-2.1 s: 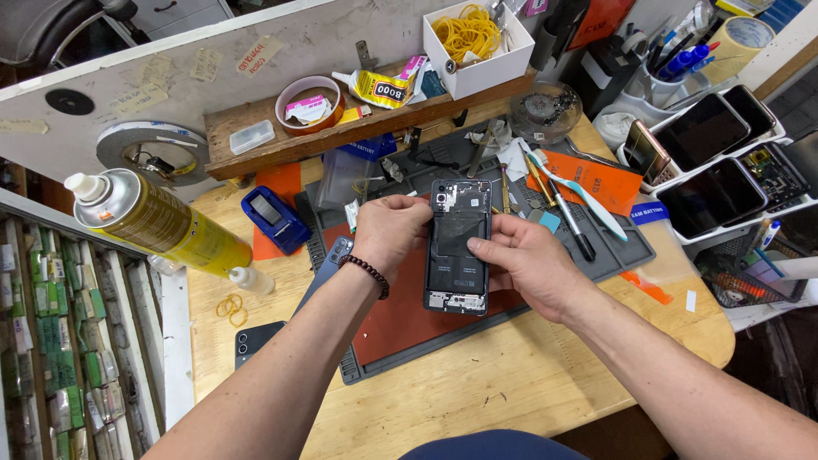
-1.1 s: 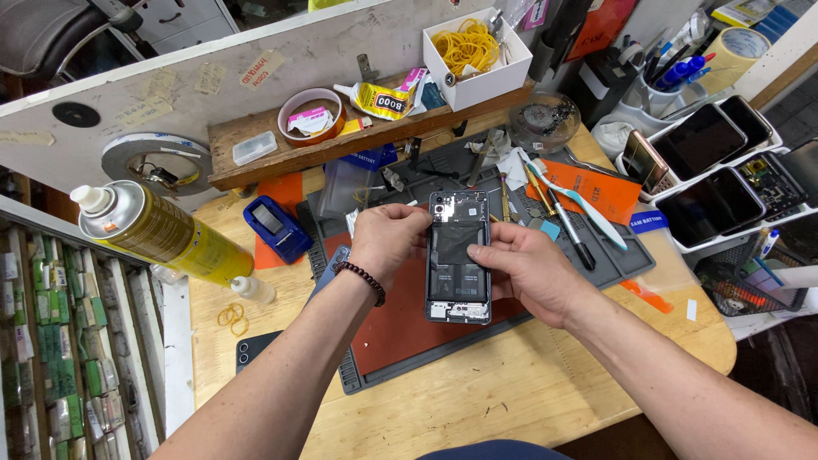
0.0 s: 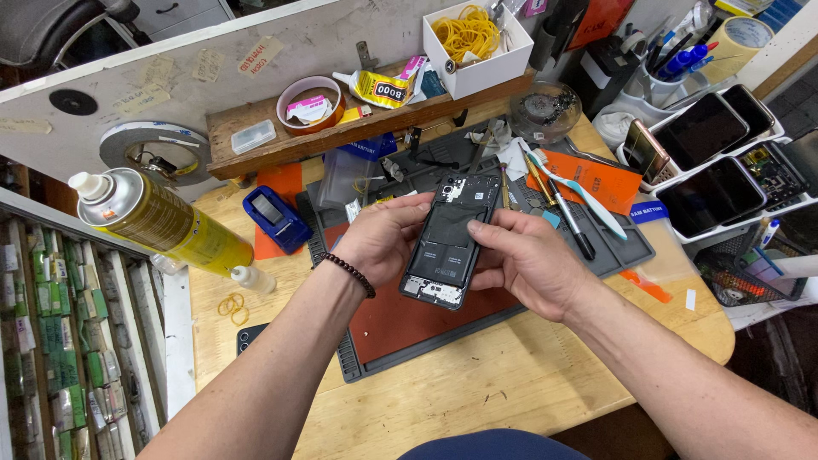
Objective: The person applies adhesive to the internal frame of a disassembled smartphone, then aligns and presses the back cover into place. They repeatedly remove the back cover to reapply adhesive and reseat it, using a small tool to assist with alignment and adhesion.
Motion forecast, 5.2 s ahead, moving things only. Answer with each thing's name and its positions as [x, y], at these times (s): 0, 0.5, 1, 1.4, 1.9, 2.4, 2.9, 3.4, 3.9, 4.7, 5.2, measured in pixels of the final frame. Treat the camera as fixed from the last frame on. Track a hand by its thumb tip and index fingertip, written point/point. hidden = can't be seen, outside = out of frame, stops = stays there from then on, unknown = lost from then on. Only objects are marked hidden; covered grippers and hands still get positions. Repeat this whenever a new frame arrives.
opened smartphone body: [450, 241] [451, 242] [454, 244] [460, 246] [461, 249] [464, 242] [461, 244] [460, 259] [447, 259] [441, 267] [441, 267]
dark blue phone back cover: [329, 269] [329, 269] [329, 269] [329, 269] [329, 269] [329, 269] [329, 269] [344, 296] [349, 280] [371, 227] [369, 227]
left hand: [427, 206]/[438, 196] [426, 204]/[437, 193] [428, 190]/[433, 203] [431, 196]/[438, 203] [434, 198]/[439, 208] [431, 187]/[443, 192] [427, 187]/[439, 194] [355, 231]/[350, 220] [364, 285]/[334, 262] [347, 187]/[412, 197] [348, 187]/[413, 200]
right hand: [476, 223]/[459, 228] [475, 229]/[461, 234] [475, 234]/[460, 233] [483, 231]/[469, 235] [483, 233]/[466, 237] [487, 227]/[466, 231] [485, 227]/[463, 229] [474, 250]/[467, 250] [463, 252]/[483, 257] [439, 185]/[434, 193] [430, 191]/[433, 196]

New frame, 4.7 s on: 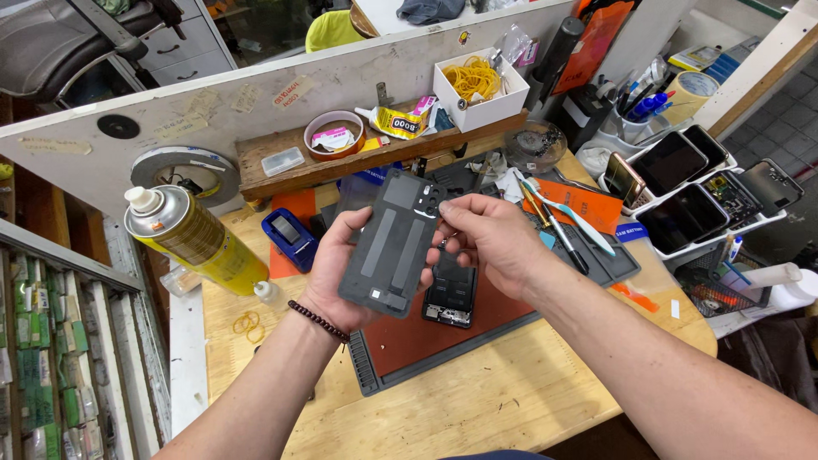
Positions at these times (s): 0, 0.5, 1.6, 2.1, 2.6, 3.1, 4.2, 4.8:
opened smartphone body: [452, 279] [452, 279] [452, 279] [455, 277] [457, 279] [472, 257] [492, 230] [491, 217]
dark blue phone back cover: [391, 243] [389, 242] [450, 283] [452, 279] [454, 281] [469, 258] [493, 228] [490, 216]
left hand: [365, 208]/[425, 217] [366, 208]/[425, 220] [424, 282]/[422, 271] [427, 284]/[425, 271] [441, 278]/[426, 268] [453, 244]/[453, 237] [458, 176]/[465, 187] [456, 190]/[454, 187]
right hand: [447, 207]/[442, 215] [440, 213]/[442, 217] [469, 259]/[476, 248] [463, 255]/[478, 236] [465, 256]/[476, 235] [474, 231]/[477, 218] [483, 190]/[470, 188] [472, 196]/[462, 187]

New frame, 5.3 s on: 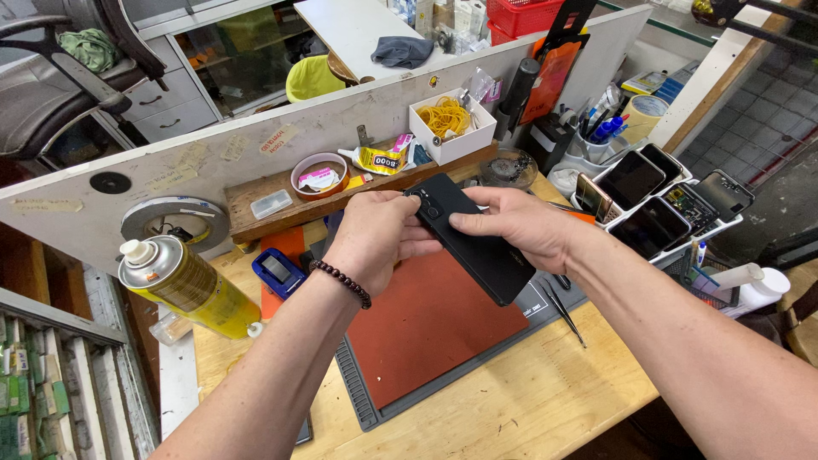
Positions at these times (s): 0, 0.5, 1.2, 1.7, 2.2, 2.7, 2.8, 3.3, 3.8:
opened smartphone body: [470, 241] [464, 244] [470, 250] [475, 255] [481, 259] [481, 260] [480, 260] [465, 245] [472, 233]
dark blue phone back cover: [470, 239] [464, 241] [470, 248] [476, 253] [483, 256] [482, 257] [481, 257] [465, 242] [472, 230]
left hand: [414, 196]/[431, 205] [431, 208]/[431, 209] [435, 200]/[442, 214] [432, 198]/[450, 214] [445, 216]/[460, 218] [438, 216]/[451, 230] [433, 214]/[446, 226] [428, 219]/[429, 212] [451, 240]/[450, 239]
right hand: [454, 220]/[440, 211] [448, 220]/[439, 214] [454, 191]/[448, 202] [467, 189]/[454, 198] [475, 184]/[452, 197] [470, 184]/[450, 205] [465, 188]/[446, 208] [458, 203]/[445, 214] [474, 191]/[463, 197]

